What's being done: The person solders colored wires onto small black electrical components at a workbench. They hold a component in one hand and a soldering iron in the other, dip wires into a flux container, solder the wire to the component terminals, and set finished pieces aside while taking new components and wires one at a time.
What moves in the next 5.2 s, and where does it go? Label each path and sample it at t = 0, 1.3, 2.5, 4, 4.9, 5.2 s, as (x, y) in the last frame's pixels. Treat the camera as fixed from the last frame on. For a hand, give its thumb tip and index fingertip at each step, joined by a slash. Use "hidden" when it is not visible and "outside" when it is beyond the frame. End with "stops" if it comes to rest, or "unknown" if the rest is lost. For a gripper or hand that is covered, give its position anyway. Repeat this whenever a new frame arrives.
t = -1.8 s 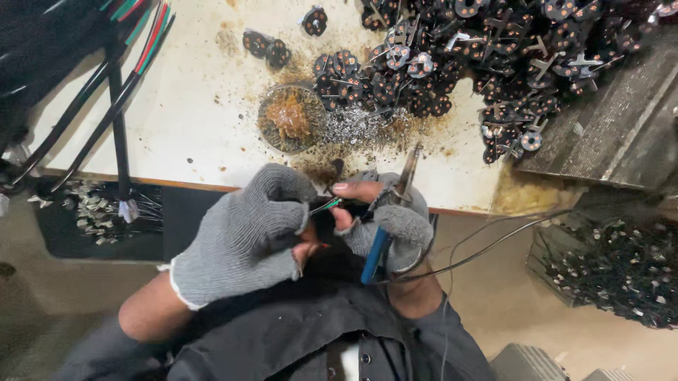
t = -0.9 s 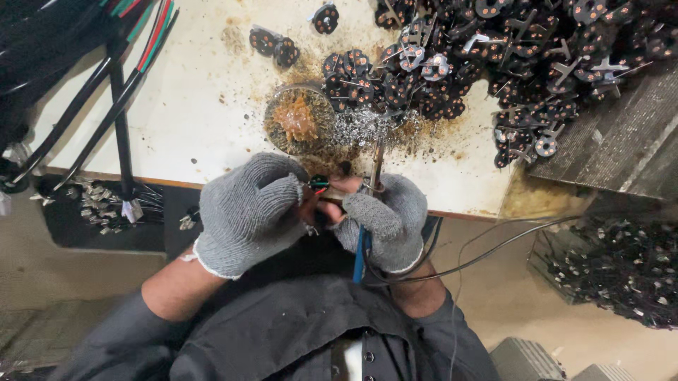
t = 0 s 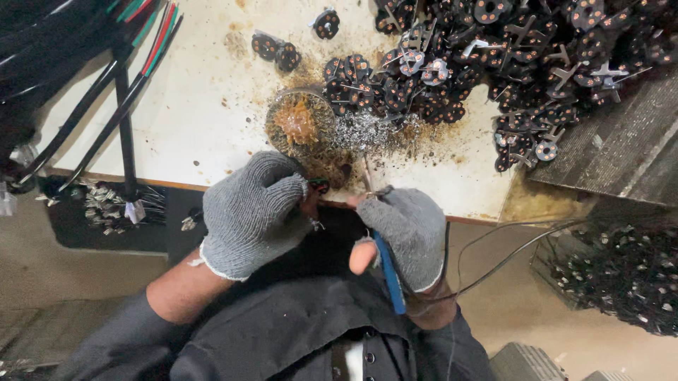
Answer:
blue-handled soldering iron: (379, 233) (324, 238) (329, 250) (333, 235) (322, 269) (329, 248)
black cable with red and green wires: (311, 184) (258, 163) (267, 177) (262, 202) (263, 191) (267, 189)
small round black component: (321, 186) (267, 164) (273, 178) (270, 206) (269, 190) (274, 188)
left hand: (311, 201)/(301, 202) (258, 187)/(244, 173) (269, 195)/(252, 188) (263, 225)/(252, 207) (259, 213)/(247, 196) (263, 218)/(253, 195)
right hand: (339, 256)/(360, 213) (301, 235)/(299, 218) (306, 247)/(306, 234) (282, 216)/(288, 207) (298, 264)/(301, 246) (299, 246)/(313, 227)

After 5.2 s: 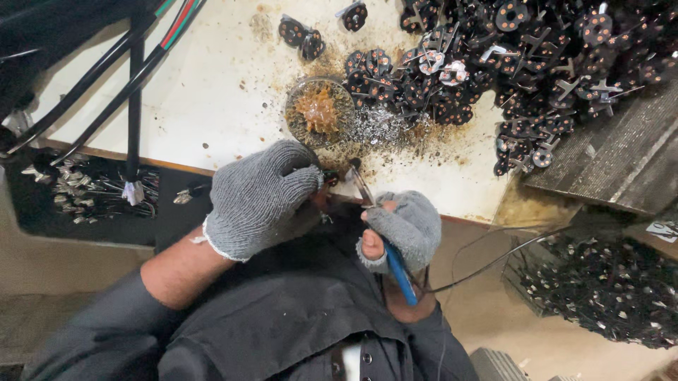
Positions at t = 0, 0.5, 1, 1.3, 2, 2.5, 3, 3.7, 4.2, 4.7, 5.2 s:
blue-handled soldering iron: (381, 231) (407, 210) (432, 211) (400, 205) (409, 206) (426, 207) (390, 207) (386, 196) (389, 198) (387, 202) (390, 243)
black cable with red and green wires: (325, 178) (329, 179) (329, 184) (318, 191) (335, 198) (337, 207) (326, 190) (332, 177) stops
small round black component: (332, 178) (337, 184) (340, 182) (337, 199) hidden hidden (336, 191) (342, 175) stops
left hand: (318, 203)/(315, 183) (322, 200)/(318, 187) (324, 200)/(317, 188) (319, 204)/(309, 190) (330, 210)/(318, 199) (320, 222)/(313, 197) (319, 218)/(316, 200) (333, 201)/(325, 181) (334, 201)/(326, 184) (334, 196)/(325, 186) (330, 195)/(323, 185)
right hand: (358, 228)/(365, 212) (357, 196)/(358, 191) (375, 195)/(434, 185) (351, 209)/(370, 188) (352, 205)/(362, 192) (369, 207)/(407, 189) (338, 202)/(347, 191) (344, 189)/(352, 170) (346, 190)/(355, 174) (345, 192)/(357, 176) (363, 239)/(369, 228)

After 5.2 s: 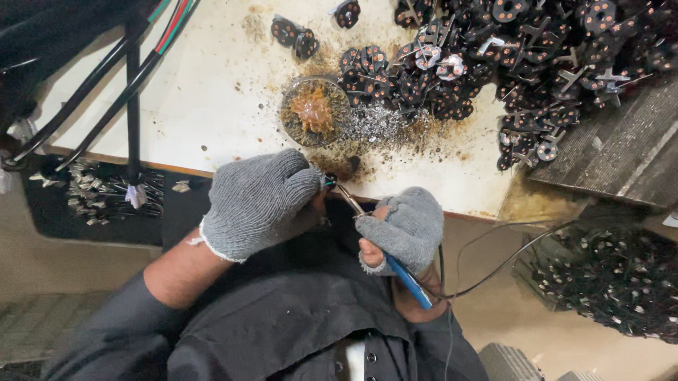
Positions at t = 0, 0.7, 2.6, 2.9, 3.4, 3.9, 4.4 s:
blue-handled soldering iron: (379, 247) (376, 244) (456, 248) (454, 284) (433, 295) (496, 254) (443, 267)
black cable with red and green wires: (325, 183) (324, 181) (285, 225) (288, 161) outside outside hidden
small round black component: (331, 181) (329, 178) (387, 198) hidden hidden hidden hidden
left hand: (321, 199)/(313, 189) (319, 200)/(312, 188) (237, 276)/(247, 249) unknown
right hand: (353, 243)/(359, 231) (351, 235)/(355, 221) (393, 224)/(448, 217) (394, 262)/(447, 263) (386, 284)/(383, 274) (440, 219)/(493, 228) (375, 240)/(443, 242)

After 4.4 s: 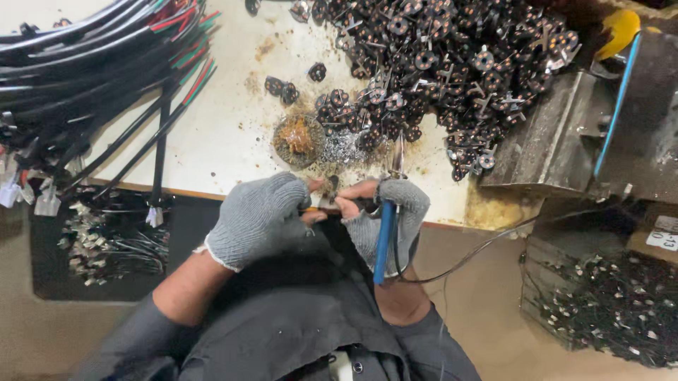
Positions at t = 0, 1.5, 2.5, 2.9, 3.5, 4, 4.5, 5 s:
blue-handled soldering iron: (390, 207) (373, 181) (375, 183) (370, 189) (374, 169) (370, 180) (375, 178) (362, 180)
small round black component: (329, 200) (322, 193) (320, 193) (322, 193) (318, 192) (321, 183) (326, 183) (326, 179)
left hand: (321, 219)/(318, 187) (306, 207)/(315, 177) (308, 186)/(302, 175) (309, 194)/(301, 180) (311, 185)/(306, 171) (314, 176)/(301, 178) (324, 185)/(312, 174) (322, 183)/(311, 176)
right hand: (341, 197)/(385, 185) (326, 178)/(362, 164) (323, 179)/(352, 161) (326, 178)/(334, 163) (347, 160)/(363, 156) (338, 170)/(350, 170) (342, 171)/(350, 159) (336, 171)/(340, 162)

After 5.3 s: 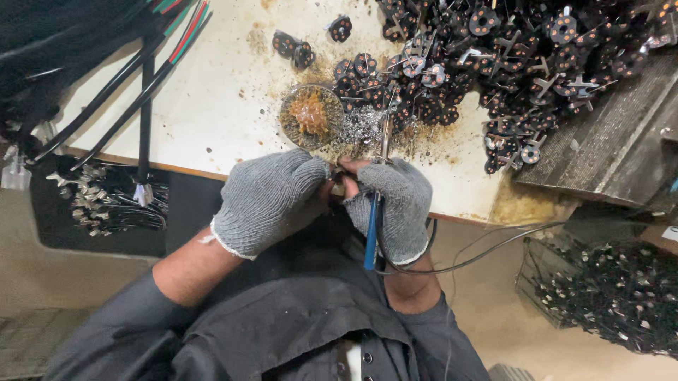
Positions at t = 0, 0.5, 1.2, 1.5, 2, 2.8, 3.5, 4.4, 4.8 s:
blue-handled soldering iron: (378, 194) (381, 196) (379, 194) (419, 204) (404, 198) (424, 193) (408, 196) (402, 189) (388, 173)
black cable with red and green wires: (128, 112) (128, 112) (127, 164) (306, 210) (322, 199) (319, 198) (323, 195) (234, 139) (241, 105)
small round black component: (338, 174) (338, 169) (338, 169) (338, 169) (338, 169) (338, 169) (338, 169) (338, 169) (341, 160)
left hand: (329, 190)/(314, 183) (272, 246)/(267, 226) (153, 149)/(141, 151) (309, 223)/(312, 206) (330, 204)/(326, 196) (333, 204)/(327, 197) (334, 193)/(328, 188) (276, 144)/(260, 142) (285, 105)/(264, 96)
right hand: (343, 176)/(359, 173) (330, 191)/(362, 192) (333, 183)/(364, 181) (358, 214)/(406, 184) (343, 204)/(394, 182) (363, 195)/(405, 171) (355, 200)/(405, 179) (355, 182)/(372, 181) (341, 164)/(365, 159)

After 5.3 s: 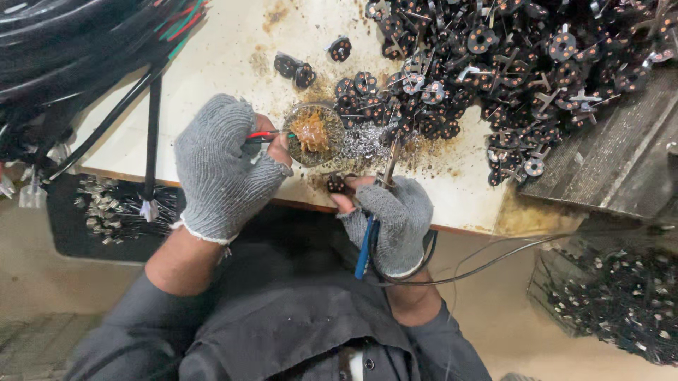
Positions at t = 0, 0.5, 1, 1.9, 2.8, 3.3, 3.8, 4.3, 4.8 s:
blue-handled soldering iron: (378, 210) (388, 234) (380, 248) (365, 255) (368, 253) (362, 256) (367, 253) (382, 249) (381, 257)
black cable with red and green wires: (249, 138) (302, 214) (310, 206) stops
left hand: (283, 141)/(261, 136) (315, 226)/(308, 212) (321, 219)/(311, 202) (314, 215)/(304, 195) (315, 215)/(300, 198) (314, 217)/(300, 199) (314, 216)/(301, 199) (317, 218)/(304, 199) (319, 219)/(304, 202)
right hand: (335, 199)/(351, 191) (343, 240)/(356, 206) (350, 253)/(361, 222) (338, 252)/(343, 233) (345, 247)/(348, 232) (340, 250)/(342, 236) (347, 249)/(351, 233) (364, 243)/(372, 230) (362, 246)/(363, 232)

